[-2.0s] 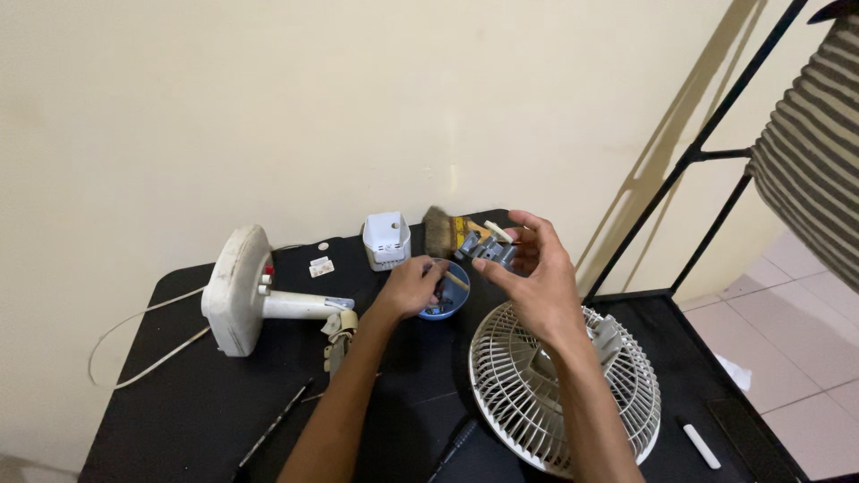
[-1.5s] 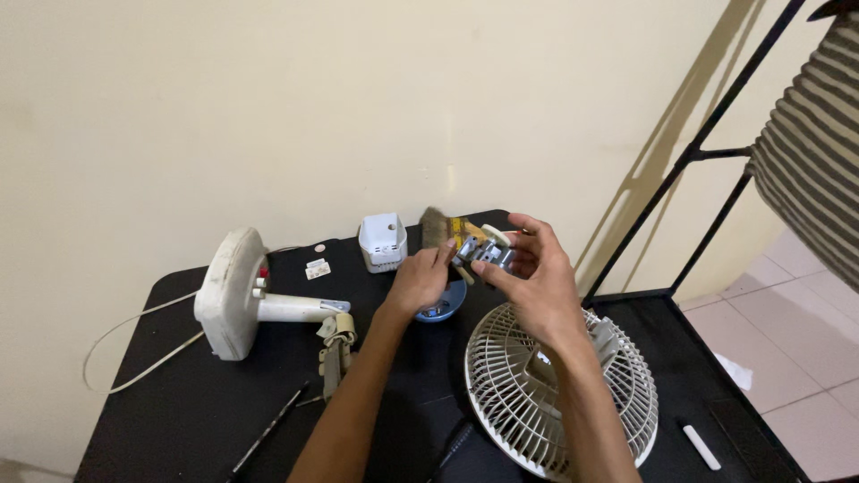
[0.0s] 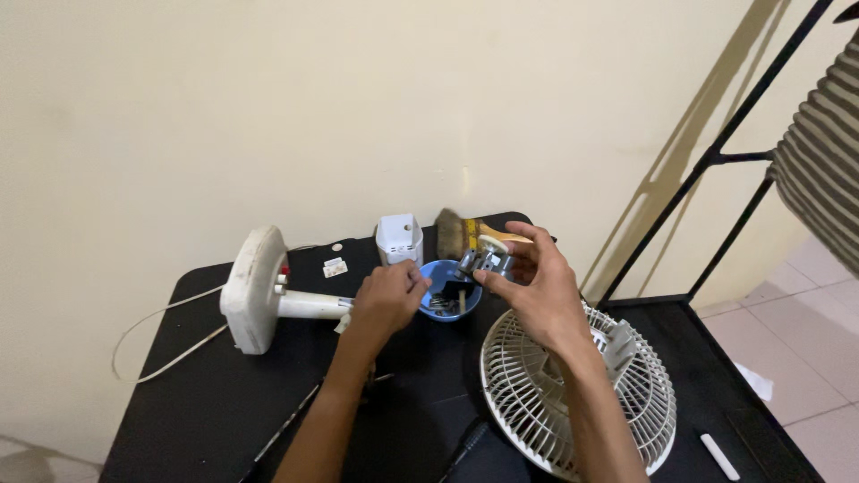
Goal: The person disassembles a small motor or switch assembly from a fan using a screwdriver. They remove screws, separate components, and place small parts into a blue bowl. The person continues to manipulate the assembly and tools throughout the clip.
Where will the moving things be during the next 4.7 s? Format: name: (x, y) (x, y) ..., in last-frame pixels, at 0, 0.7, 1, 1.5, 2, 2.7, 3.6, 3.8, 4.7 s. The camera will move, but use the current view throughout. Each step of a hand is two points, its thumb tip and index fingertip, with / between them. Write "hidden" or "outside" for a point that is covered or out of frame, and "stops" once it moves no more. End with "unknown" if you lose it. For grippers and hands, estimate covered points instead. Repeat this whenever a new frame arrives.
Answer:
grey metal gearbox housing with white gear: (486, 259) (514, 254) (538, 251) (539, 252) (440, 265) (330, 323) (317, 339) (312, 336) (317, 343)
small beige shaft with black crosspiece: (462, 299) (478, 282) (515, 290) (514, 297) (511, 294) stops
left hand: (429, 281)/(416, 285) (460, 273)/(458, 267) (503, 273)/(499, 258) (507, 293)/(501, 284) (372, 271)/(405, 266) (309, 342)/(327, 328) (290, 331)/(304, 344) (264, 326)/(313, 360) (290, 350)/(319, 371)
right hand: (479, 278)/(508, 227) (509, 269)/(539, 225) (537, 262)/(569, 225) (536, 264)/(567, 226) (442, 288)/(465, 227) (366, 322)/(356, 303) (331, 362)/(322, 344) (342, 349)/(327, 334) (347, 354)/(341, 331)

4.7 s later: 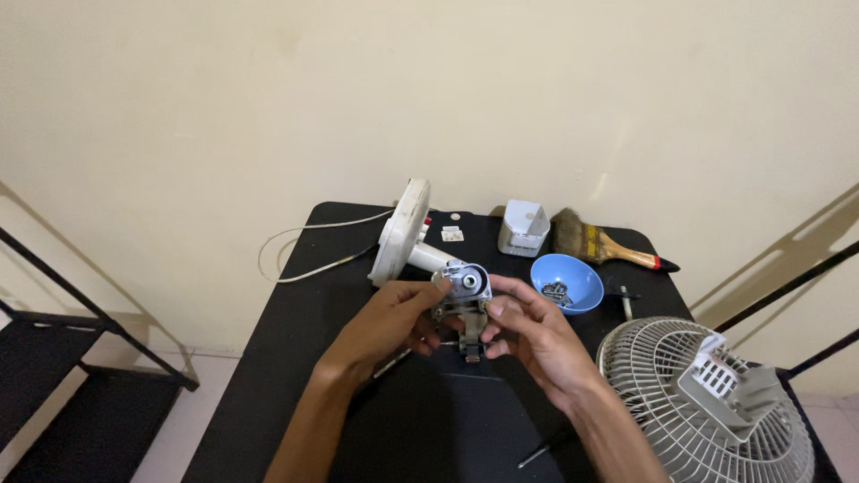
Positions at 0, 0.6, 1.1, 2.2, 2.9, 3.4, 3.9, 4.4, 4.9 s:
grey metal gearbox housing with white gear: (463, 286) (338, 311) (310, 312) stops
long screwdriver with black and red handle: (384, 369) (384, 369) (363, 368) (406, 360) (418, 365) (420, 361) (416, 356) (420, 362) (414, 355)
left hand: (443, 283)/(455, 311) (337, 316)/(354, 325) (325, 322)/(329, 319) (320, 321)/(319, 311) (326, 324)/(321, 318) (328, 325)/(326, 321) (329, 326)/(324, 329) stops
right hand: (493, 303)/(480, 283) (360, 418)/(359, 362) (350, 414)/(371, 389) (431, 389)/(424, 366) (439, 363)/(422, 391) (442, 378)/(437, 373) (432, 386)/(441, 359) (433, 386)/(447, 372) (430, 382)/(440, 363)

